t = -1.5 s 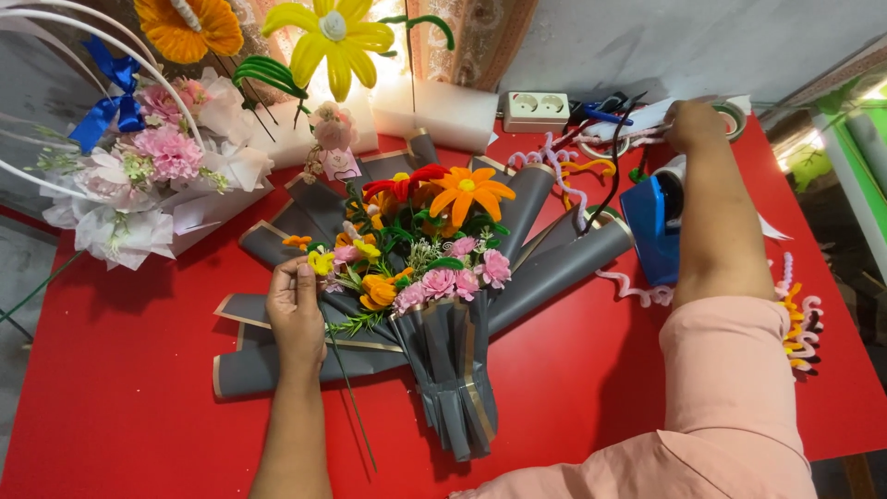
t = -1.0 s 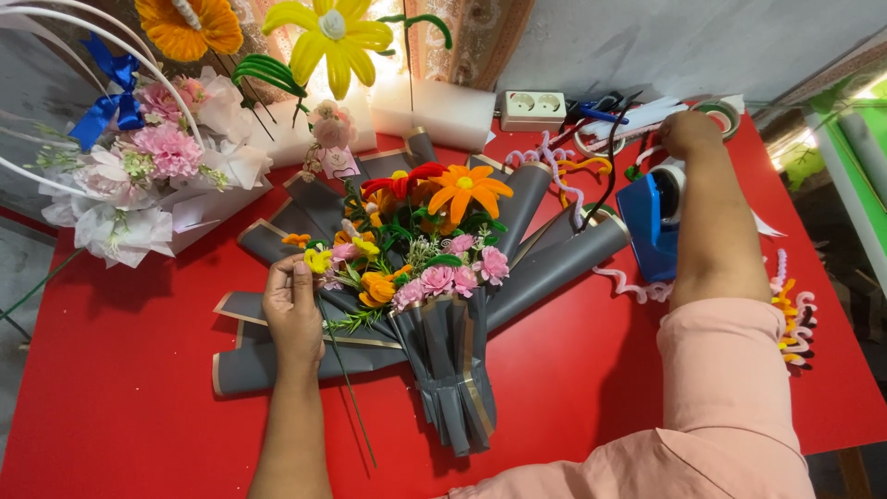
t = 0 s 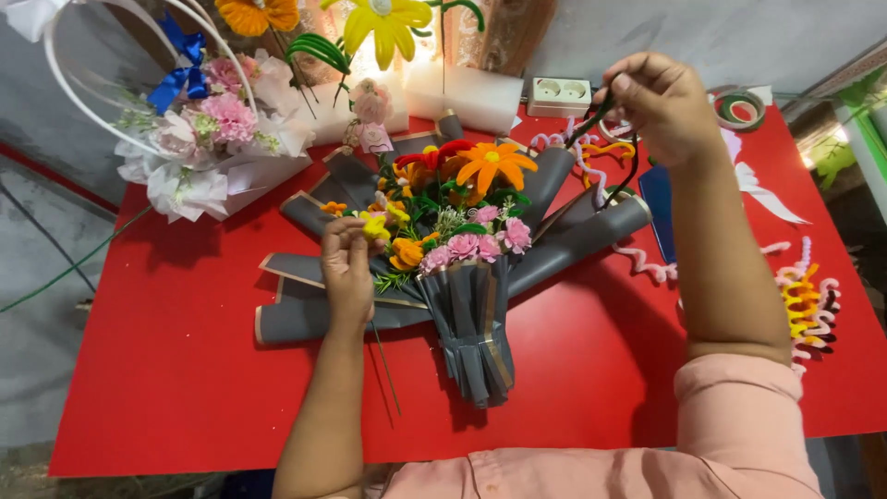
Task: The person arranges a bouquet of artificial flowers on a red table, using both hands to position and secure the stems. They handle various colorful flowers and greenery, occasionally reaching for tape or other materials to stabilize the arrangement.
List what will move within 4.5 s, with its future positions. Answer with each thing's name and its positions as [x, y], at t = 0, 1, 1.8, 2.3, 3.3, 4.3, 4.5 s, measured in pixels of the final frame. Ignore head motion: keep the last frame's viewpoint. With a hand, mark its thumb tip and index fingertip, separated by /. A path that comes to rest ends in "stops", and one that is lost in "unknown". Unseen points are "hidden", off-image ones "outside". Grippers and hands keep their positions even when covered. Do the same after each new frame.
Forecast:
small yellow pipe-cleaner flower on a stem: [374, 226] [416, 242] [425, 244] [426, 245] [431, 249] [438, 255] [438, 256]
dark green floral tape strip: [589, 122] [442, 251] [450, 249] [448, 255] hidden hidden hidden
left hand: [361, 231]/[361, 225] [419, 251]/[416, 237] [428, 251]/[424, 240] [429, 254]/[427, 246] [429, 258]/[431, 257] [443, 270]/[444, 265] [443, 272]/[444, 266]
right hand: [616, 81]/[610, 77] [440, 259]/[429, 246] [442, 251]/[434, 243] [435, 259]/[428, 252] [443, 264]/[438, 258] [449, 265]/[447, 266] [450, 264]/[447, 268]

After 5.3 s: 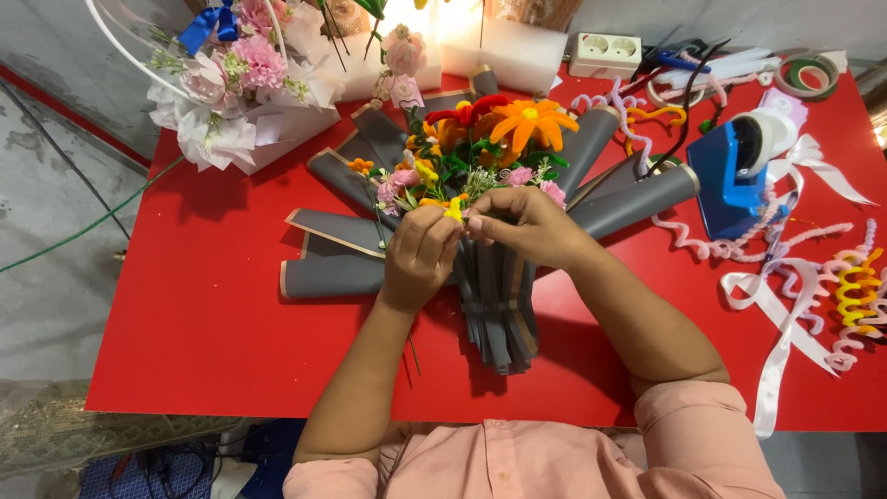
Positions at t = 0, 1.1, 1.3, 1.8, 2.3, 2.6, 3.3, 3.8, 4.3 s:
small yellow pipe-cleaner flower on a stem: [453, 211] [457, 222] [451, 213] [464, 225] [468, 230] [464, 221] [451, 222] [457, 223] [463, 213]
left hand: [459, 223]/[457, 220] [454, 228]/[440, 209] [454, 221]/[435, 206] [461, 240]/[452, 249] [472, 242]/[458, 229] [469, 236]/[452, 226] [456, 222]/[433, 207] [453, 232]/[424, 238] [460, 226]/[416, 211]

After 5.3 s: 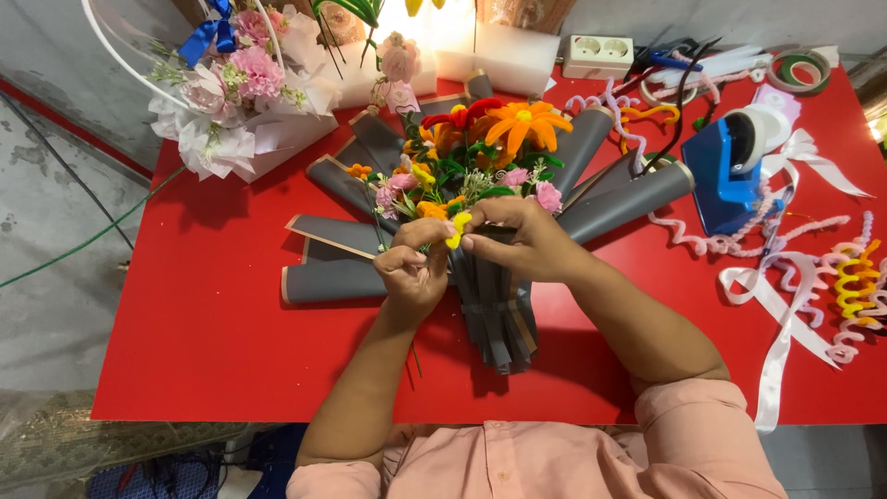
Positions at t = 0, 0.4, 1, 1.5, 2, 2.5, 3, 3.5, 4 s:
small yellow pipe-cleaner flower on a stem: [457, 229] [465, 225] [453, 211] [453, 207] [457, 211] [453, 210] [449, 214] [452, 205] [453, 216]
left hand: [455, 237]/[422, 254] [462, 231]/[444, 239] [445, 223]/[406, 232] [460, 226]/[418, 216] [461, 231]/[417, 229] [457, 231]/[404, 225] [454, 226]/[409, 227] [450, 222]/[413, 216] [467, 235]/[463, 213]
right hand: [459, 243]/[460, 238] [473, 236]/[477, 235] [460, 226]/[463, 215] [462, 209]/[460, 204] [465, 222]/[474, 227] [461, 216]/[465, 212] [458, 215]/[462, 220] [463, 206]/[469, 213] [462, 215]/[469, 212]

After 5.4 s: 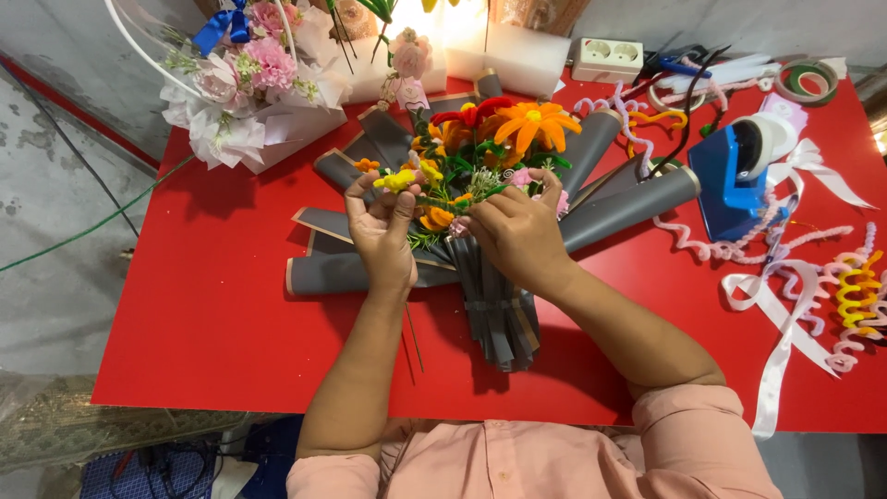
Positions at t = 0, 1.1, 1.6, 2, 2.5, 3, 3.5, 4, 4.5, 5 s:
small yellow pipe-cleaner flower on a stem: [396, 180] [347, 183] [374, 161] [381, 144] [345, 152] [347, 157] [324, 184] stops
dark green floral tape strip: [441, 205] [418, 226] hidden hidden hidden hidden hidden hidden hidden hidden
orange pipe cleaner: [657, 121] [657, 121] [657, 121] [657, 121] [670, 111] [725, 43] [513, 163] [436, 286] [456, 276] [488, 232]
left hand: [409, 191]/[376, 172] [384, 187]/[380, 172] [399, 189]/[416, 184] [373, 181]/[372, 165] [343, 183]/[356, 170] [358, 194]/[353, 174] [352, 202]/[302, 174] [459, 246]/[466, 221] [463, 242]/[478, 259] [467, 245]/[472, 272]
right hand: [462, 214]/[473, 217] [458, 233]/[468, 244] [484, 220]/[485, 212] [677, 95]/[674, 95] [644, 138]/[652, 112] [726, 84]/[734, 57] [565, 153]/[550, 143] [462, 231]/[448, 219] [489, 256]/[463, 238] [536, 160]/[524, 162]

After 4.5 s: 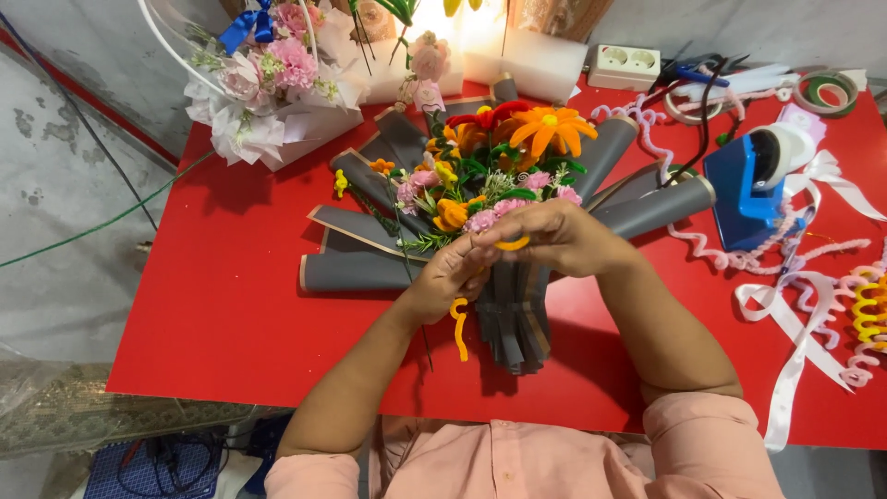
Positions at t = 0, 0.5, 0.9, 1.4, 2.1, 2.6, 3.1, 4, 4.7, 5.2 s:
orange pipe cleaner: [471, 274] [505, 232] [591, 190] [586, 225] [595, 216] [458, 236] [440, 220] [451, 238] [462, 226] [472, 253]
left hand: [478, 241]/[492, 259] [482, 245]/[486, 271] [498, 262]/[499, 285] [517, 284]/[516, 303] [472, 239]/[493, 234] [440, 223]/[467, 202] [431, 223]/[477, 230] [443, 232]/[477, 216] [460, 228]/[489, 209] [462, 242]/[502, 260]
right hand: [504, 256]/[480, 237] [554, 161]/[541, 163] [700, 99]/[687, 95] [722, 88]/[704, 94] [595, 208]/[587, 127] [455, 242]/[469, 222] [463, 238]/[461, 233] [471, 250]/[471, 247] [481, 243]/[475, 238] [487, 245]/[487, 241]

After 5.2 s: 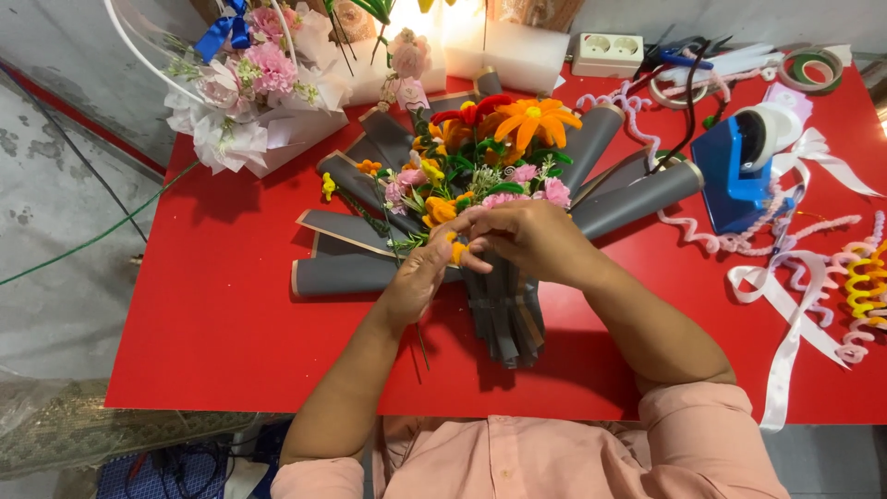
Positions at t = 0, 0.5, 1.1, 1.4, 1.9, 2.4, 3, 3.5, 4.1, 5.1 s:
orange pipe cleaner: [457, 252] [446, 227] [464, 246] [451, 230] [439, 225] [473, 250] [469, 250] [468, 243] stops
left hand: [448, 242]/[490, 257] [440, 227]/[470, 207] [458, 244]/[493, 248] [454, 236]/[477, 242] [423, 220]/[464, 209] [478, 253]/[476, 276] [455, 247]/[487, 262] [457, 248]/[475, 258] [456, 243]/[477, 234] [468, 240]/[480, 247]
right hand: [474, 243]/[473, 240] [470, 232]/[468, 234] [477, 232]/[478, 227] [462, 230]/[466, 230] [454, 227]/[454, 223] [469, 235]/[461, 229] [465, 231]/[458, 231] [466, 263]/[452, 235] [453, 256]/[445, 237] [460, 250]/[453, 229]

